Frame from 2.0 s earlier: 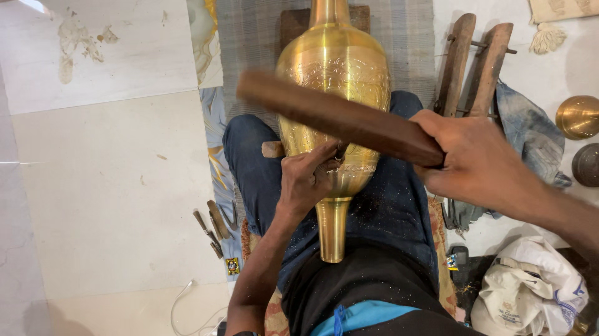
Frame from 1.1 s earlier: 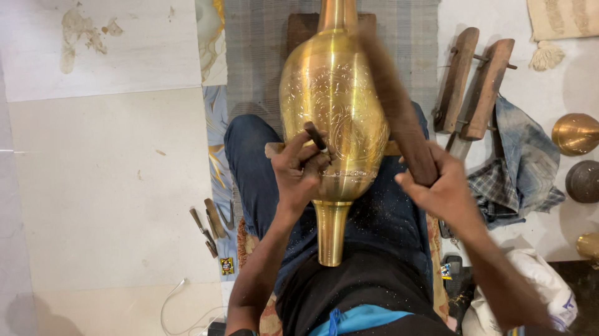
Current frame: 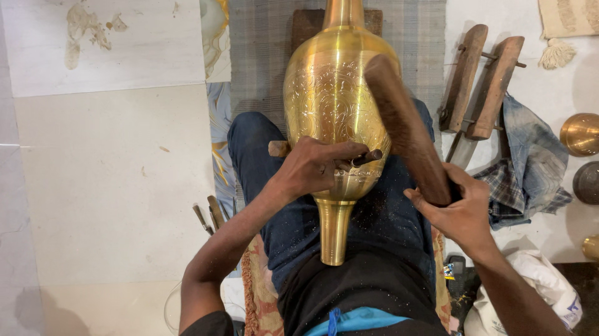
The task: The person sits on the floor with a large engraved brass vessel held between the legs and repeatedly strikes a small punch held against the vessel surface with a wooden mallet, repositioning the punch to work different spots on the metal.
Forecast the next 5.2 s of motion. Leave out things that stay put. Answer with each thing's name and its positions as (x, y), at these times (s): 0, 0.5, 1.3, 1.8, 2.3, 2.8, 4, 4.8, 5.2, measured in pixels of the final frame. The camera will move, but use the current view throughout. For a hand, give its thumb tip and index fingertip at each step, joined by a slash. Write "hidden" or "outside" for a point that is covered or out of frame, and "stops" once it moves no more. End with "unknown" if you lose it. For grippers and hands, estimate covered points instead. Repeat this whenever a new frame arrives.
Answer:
wooden mallet stick: (408, 131) (388, 136) (431, 105) (394, 146) (378, 136) (424, 135) (407, 148) (403, 133) (410, 123)
small metal punch: (366, 159) (360, 159) (361, 158) (359, 161) (360, 159) (363, 161) (361, 163) (330, 152) (328, 151)
left hand: (334, 163)/(364, 147) (334, 164)/(362, 144) (335, 169)/(357, 147) (334, 171)/(363, 147) (336, 171)/(362, 146) (343, 167)/(362, 148) (334, 170)/(360, 153) (320, 156)/(333, 140) (327, 158)/(333, 142)
right hand: (411, 195)/(424, 174) (430, 190)/(432, 166) (424, 177)/(432, 158) (426, 191)/(431, 171) (428, 191)/(430, 167) (424, 191)/(430, 172) (429, 194)/(432, 173) (398, 195)/(412, 181) (400, 201)/(411, 175)

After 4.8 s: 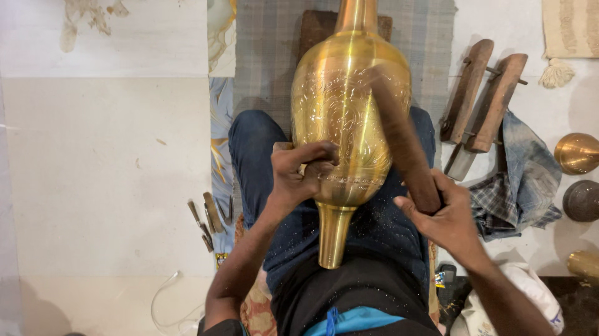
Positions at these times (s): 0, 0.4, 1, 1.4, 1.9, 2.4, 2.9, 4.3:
wooden mallet stick: (405, 140) (413, 131) (366, 107) (342, 131) (341, 116) (380, 123) (385, 131) (421, 99)
small metal punch: (332, 155) (330, 153) (336, 156) (340, 158) (344, 155) (353, 154) stops
left hand: (322, 158)/(336, 143) (328, 161)/(335, 145) (331, 164)/(336, 145) (335, 161)/(340, 146) (331, 161)/(339, 145) (337, 162)/(352, 141) (333, 169)/(355, 145) (335, 165)/(351, 144)
right hand: (397, 202)/(411, 189) (398, 208)/(410, 182) (405, 188)/(409, 148) (427, 189)/(425, 160) (407, 185)/(414, 157) (442, 190)/(430, 157) (441, 192)/(443, 159) (428, 177)/(438, 153)

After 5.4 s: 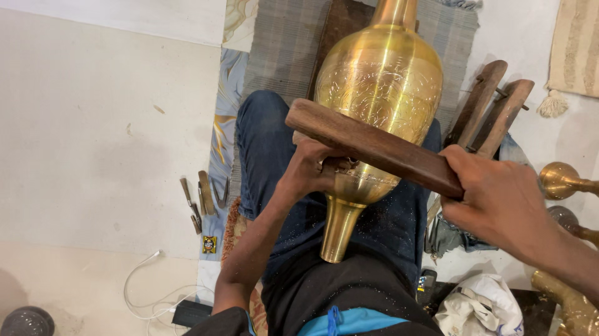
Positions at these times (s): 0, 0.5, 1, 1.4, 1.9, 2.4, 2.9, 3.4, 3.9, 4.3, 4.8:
wooden mallet stick: (374, 149) (431, 109) (400, 120) (385, 130) (379, 122) (401, 93) (359, 84) (331, 95) (354, 130) (497, 200) (397, 219)
small metal punch: (351, 163) (362, 157) (361, 153) (360, 157) (358, 154) (327, 144) (337, 147) (343, 147) (346, 153) (279, 98) hidden
left hand: (351, 171)/(361, 145) (346, 167)/(361, 147) (354, 175)/(360, 142) (350, 174)/(360, 149) (351, 169)/(356, 146) (335, 158)/(338, 141) (337, 154)/(343, 144) (339, 157)/(346, 145) (336, 152)/(347, 139) (284, 104)/(291, 94) (352, 37)/(364, 44)
right hand: (459, 206)/(455, 178) (436, 179)/(448, 152) (433, 185)/(444, 158) (433, 194)/(438, 168) (434, 189)/(440, 162) (405, 182)/(417, 159) (408, 167)/(420, 136) (407, 157)/(413, 132) (455, 159)/(451, 139) (418, 217)/(424, 207) (374, 229)/(361, 206)

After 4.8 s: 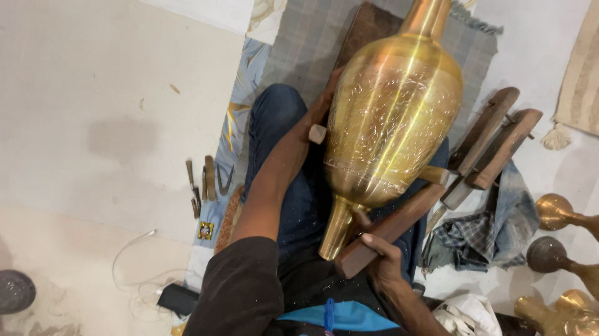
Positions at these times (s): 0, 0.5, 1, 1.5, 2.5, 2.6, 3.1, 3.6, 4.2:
wooden mallet stick: (393, 229) (383, 235) (378, 235) (375, 242) (403, 239) (437, 243) (406, 207) (389, 205) (385, 206)
small metal punch: hidden hidden hidden hidden (274, 85) (261, 103) (215, 134) (403, 169) (390, 197)
left hand: (374, 45)/(384, 54) (349, 36)/(370, 52) (351, 43)/(372, 58) (343, 47)/(371, 60) (280, 93)/(271, 80) (275, 106)/(261, 91) (233, 158)/(229, 143) (373, 185)/(411, 156) (347, 192)/(391, 183)
right hand: (370, 236)/(358, 212) (377, 252)/(351, 221) (375, 248)/(345, 223) (376, 253)/(339, 222) (365, 263)/(351, 235) (373, 252)/(369, 233) (368, 235)/(379, 228) (363, 236)/(376, 233) (369, 233)/(381, 232)

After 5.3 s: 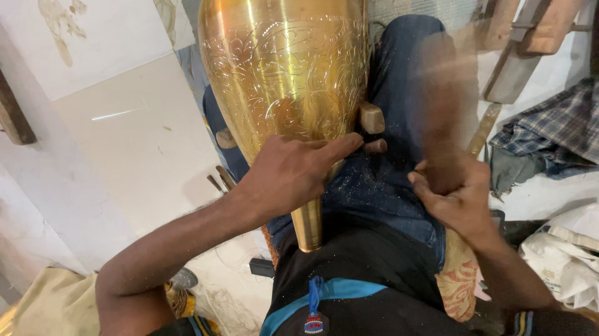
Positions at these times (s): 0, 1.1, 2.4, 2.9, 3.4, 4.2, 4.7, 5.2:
wooden mallet stick: (442, 114) (382, 140) (512, 104) (498, 100) (449, 106) (516, 106) (369, 129) (412, 120)
small metal punch: (369, 147) (341, 154) (356, 148) (358, 152) (357, 146) (354, 151) (336, 150) (272, 135)
left hand: (328, 168)/(356, 137) (313, 182)/(337, 141) (312, 182)/(342, 134) (322, 178)/(344, 142) (313, 177)/(342, 135) (328, 172)/(342, 139) (312, 176)/(337, 137) (294, 153)/(282, 124)
right hand: (417, 177)/(427, 166) (427, 184)/(434, 165) (418, 160)/(435, 158) (424, 169)/(435, 173) (412, 163)/(422, 155) (420, 169)/(431, 168) (414, 176)/(419, 149) (381, 183)/(393, 169)

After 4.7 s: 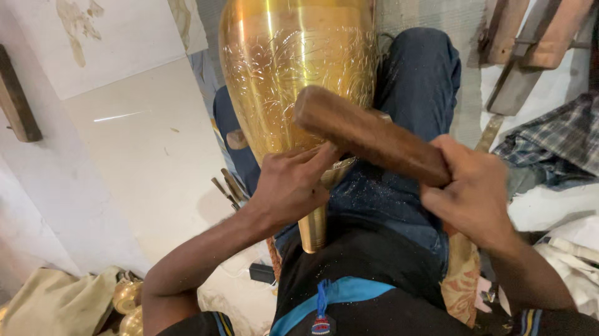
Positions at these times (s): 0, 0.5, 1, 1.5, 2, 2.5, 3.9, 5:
wooden mallet stick: (374, 136) (415, 130) (412, 125) (364, 122) (342, 108) (406, 76) (391, 123) (380, 117)
small metal punch: (343, 156) (281, 139) (332, 145) (330, 144) (336, 140) (308, 115) (346, 142) (346, 143)
left hand: (318, 181)/(345, 142) (302, 157)/(291, 128) (314, 161)/(324, 132) (312, 150)/(329, 121) (316, 156)/(331, 124) (308, 131)/(308, 106) (339, 164)/(349, 130) (327, 164)/(349, 125)
right hand: (418, 183)/(423, 157) (384, 191)/(396, 177) (400, 182)/(418, 165) (449, 163)/(452, 133) (416, 156)/(422, 130) (419, 154)/(433, 138) (423, 166)/(434, 149) (424, 157)/(434, 140)

